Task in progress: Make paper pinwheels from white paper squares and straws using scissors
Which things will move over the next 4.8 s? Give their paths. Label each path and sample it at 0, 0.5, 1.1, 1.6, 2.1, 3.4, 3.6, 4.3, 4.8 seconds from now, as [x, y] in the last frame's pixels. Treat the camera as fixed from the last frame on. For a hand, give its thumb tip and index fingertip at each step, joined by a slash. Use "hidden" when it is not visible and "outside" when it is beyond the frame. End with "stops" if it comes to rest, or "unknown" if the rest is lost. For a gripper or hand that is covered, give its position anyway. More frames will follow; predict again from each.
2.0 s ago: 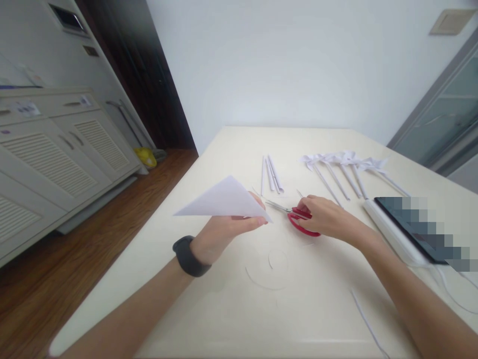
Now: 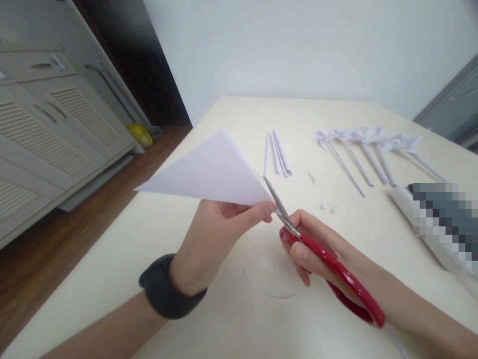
red-handled scissors: [307, 241] [308, 240] [306, 243] [308, 233] [316, 214] [319, 222] [313, 229] [308, 234] [309, 237]
folded white paper square: [211, 174] [213, 172] [214, 173] [212, 173] [224, 276] [288, 293] [287, 292] [285, 315] [287, 322]
left hand: [275, 205]/[272, 200] [272, 204]/[269, 196] [276, 204]/[272, 199] [277, 204]/[270, 201] [267, 220]/[277, 214] [289, 222]/[280, 229] [285, 219]/[274, 227] [297, 239]/[289, 243] [294, 238]/[290, 241]
right hand: [291, 248]/[297, 252] [294, 245]/[297, 251] [287, 251]/[297, 251] [290, 243]/[303, 249] [309, 232]/[306, 239] [301, 248]/[316, 231] [303, 246]/[309, 236] [293, 261]/[308, 233] [292, 264]/[308, 234]

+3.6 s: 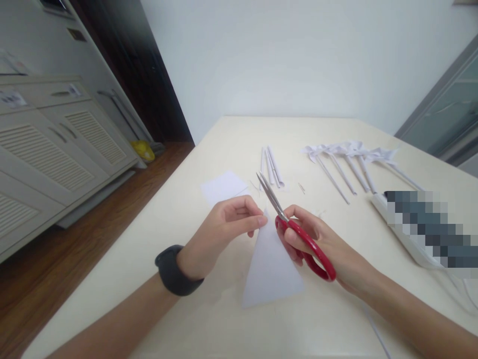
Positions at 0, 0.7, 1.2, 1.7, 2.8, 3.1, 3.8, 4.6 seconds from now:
red-handled scissors: [290, 224] [287, 229] [288, 231] [287, 232] [293, 219] [300, 223] [287, 237] [287, 237]
folded white paper square: [270, 271] [269, 289] [270, 294] [272, 292] [271, 285] [267, 262] [269, 279] [270, 277]
left hand: [270, 218]/[261, 225] [279, 234]/[274, 237] [278, 233]/[274, 235] [278, 232]/[274, 235] [277, 231]/[269, 239] [263, 211]/[255, 223] [269, 217]/[259, 227] [270, 220]/[260, 226]
right hand: [281, 236]/[289, 231] [275, 249]/[288, 229] [275, 251]/[288, 230] [274, 251]/[287, 230] [283, 234]/[294, 226] [296, 222]/[294, 239] [276, 243]/[287, 248] [274, 250]/[286, 249]

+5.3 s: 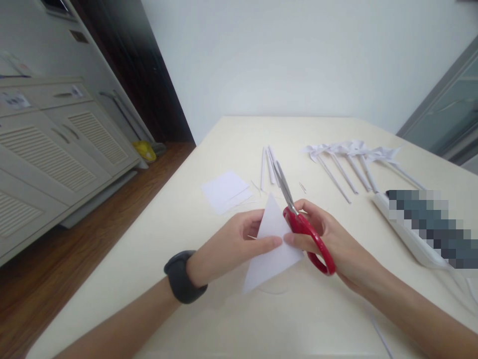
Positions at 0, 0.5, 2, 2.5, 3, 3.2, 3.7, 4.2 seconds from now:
red-handled scissors: [297, 217] [306, 209] [309, 204] [307, 207] [296, 214] [295, 216] [299, 212] [317, 203]
folded white paper square: [271, 249] [266, 227] [282, 233] [272, 236] [272, 241] [273, 242] [282, 240] [293, 220]
left hand: [285, 236]/[288, 226] [281, 235]/[283, 225] [264, 202]/[276, 205] [262, 201]/[268, 214] [263, 201]/[268, 213] [266, 203]/[271, 213] [285, 234]/[288, 207] [284, 239]/[289, 213]
right hand: [286, 241]/[297, 226] [294, 226]/[300, 218] [298, 223]/[304, 214] [298, 223]/[298, 223] [290, 239]/[294, 226] [288, 242]/[294, 228] [291, 230]/[301, 216] [304, 218]/[313, 203]

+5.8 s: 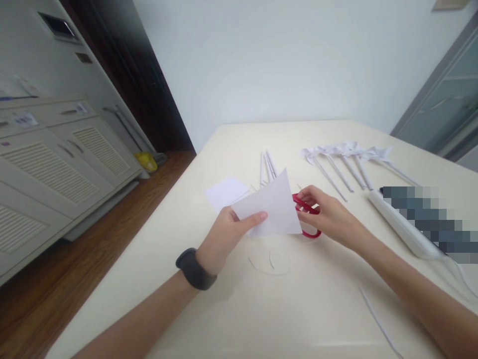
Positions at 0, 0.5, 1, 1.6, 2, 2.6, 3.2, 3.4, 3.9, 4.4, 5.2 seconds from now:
red-handled scissors: [298, 205] [299, 227] [295, 235] stops
folded white paper square: [270, 209] [268, 207] [278, 217] [284, 229] [275, 227] [261, 219] [272, 228] [279, 223] [286, 217] stops
left hand: [268, 213]/[271, 213] [270, 215]/[271, 205] [272, 219]/[274, 213] [282, 230]/[282, 228] [278, 219]/[284, 232] [269, 215]/[278, 210] [279, 238]/[284, 223] [281, 235]/[284, 225] [275, 243]/[280, 234] stops
right hand: [299, 211]/[298, 202] [299, 226]/[293, 222] [305, 194]/[291, 205] [289, 212]/[285, 212] [294, 219]/[280, 210] [289, 225]/[264, 207] [285, 229]/[280, 221] [286, 226]/[291, 226] [289, 223]/[302, 221] [290, 227]/[303, 219] [290, 226]/[298, 219]

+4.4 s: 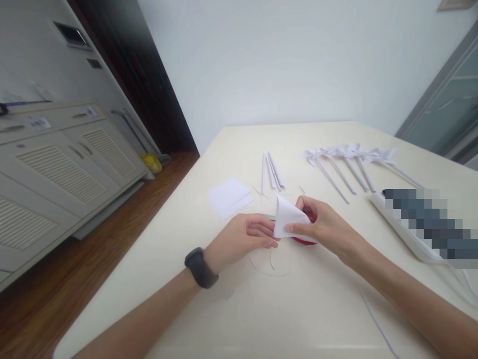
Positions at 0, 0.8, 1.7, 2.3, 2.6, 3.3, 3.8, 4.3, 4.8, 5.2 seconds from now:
folded white paper square: [288, 219] [289, 219] [289, 220] [287, 222] [287, 219] [283, 219] [280, 216] [277, 208] [268, 203] [285, 238]
left hand: [277, 244]/[281, 235] [278, 242]/[281, 236] [276, 238]/[274, 233] [271, 234]/[271, 230] [271, 231]/[270, 228] [266, 229]/[266, 224] [262, 225]/[262, 219] [259, 218]/[259, 213] [256, 216]/[257, 207] [262, 239]/[271, 230]
right hand: [290, 228]/[303, 221] [290, 228]/[298, 221] [287, 231]/[292, 221] [289, 220]/[291, 228] [288, 220]/[294, 229] [291, 214]/[298, 225] [292, 213]/[299, 227] [291, 213]/[301, 225] [293, 212]/[300, 227] [287, 224]/[297, 229]

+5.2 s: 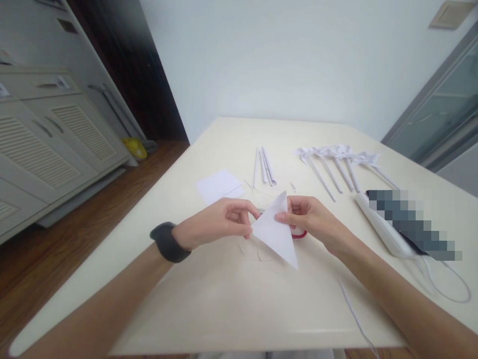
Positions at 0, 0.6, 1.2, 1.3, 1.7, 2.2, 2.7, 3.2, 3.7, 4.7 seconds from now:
folded white paper square: [276, 230] [272, 238] [273, 232] [273, 228] [270, 219] [258, 216] [252, 213] [259, 237] [264, 245] [276, 238]
left hand: [254, 231]/[263, 223] [249, 239]/[264, 233] [251, 226]/[260, 217] [252, 219]/[258, 210] [259, 213]/[258, 209] [252, 202]/[249, 205] [249, 199]/[246, 202] [263, 221]/[259, 217] [269, 224]/[265, 224] [269, 230]/[271, 229]
right hand: [279, 217]/[288, 222] [281, 213]/[291, 223] [277, 218]/[275, 221] [278, 214]/[275, 216] [279, 209]/[276, 210] [282, 207]/[280, 231] [286, 205]/[282, 226] [270, 228]/[273, 233] [268, 227]/[278, 236] [277, 215]/[285, 226]

